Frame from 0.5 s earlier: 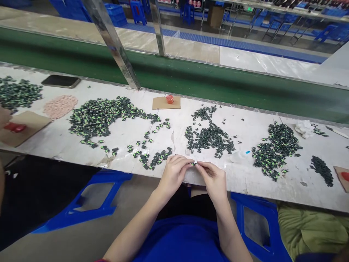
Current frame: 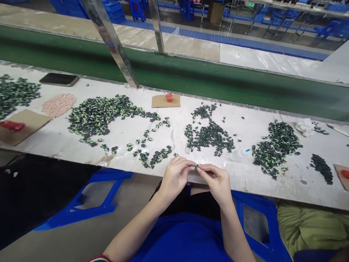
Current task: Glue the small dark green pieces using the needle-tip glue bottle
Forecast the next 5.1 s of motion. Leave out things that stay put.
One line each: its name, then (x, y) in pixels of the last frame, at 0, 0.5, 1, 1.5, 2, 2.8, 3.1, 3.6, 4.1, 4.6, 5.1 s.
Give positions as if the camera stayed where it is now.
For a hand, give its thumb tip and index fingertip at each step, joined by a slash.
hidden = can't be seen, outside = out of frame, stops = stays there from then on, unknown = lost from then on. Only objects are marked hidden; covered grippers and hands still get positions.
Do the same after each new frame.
needle-tip glue bottle: (239, 154) (239, 154) (239, 154) (239, 154) (246, 159) (216, 164) (215, 163) (215, 164) (215, 164) (228, 164) (243, 159)
small dark green piece: (195, 166) (197, 169) (229, 168) hidden hidden hidden hidden hidden hidden hidden hidden
small dark green piece: (176, 154) (176, 154) (183, 159) (190, 164) (197, 168) (195, 165) stops
left hand: (190, 165)/(195, 167) (193, 170)/(196, 165) (190, 164)/(190, 155) (171, 154)/(183, 156) (197, 168)/(198, 169) (192, 165)/(193, 165) (192, 166)/(193, 165) (193, 166)/(193, 165) (193, 166)/(193, 165) (193, 167)/(194, 166) (191, 151)/(194, 153)
right hand: (197, 170)/(196, 169) (198, 171)/(203, 164) (230, 171)/(232, 169) (249, 160)/(256, 155) (235, 162)/(244, 161) (214, 161)/(213, 165) (213, 160)/(212, 164) (213, 160)/(212, 165) (213, 161)/(212, 165) (229, 160)/(226, 165) (234, 157)/(252, 159)

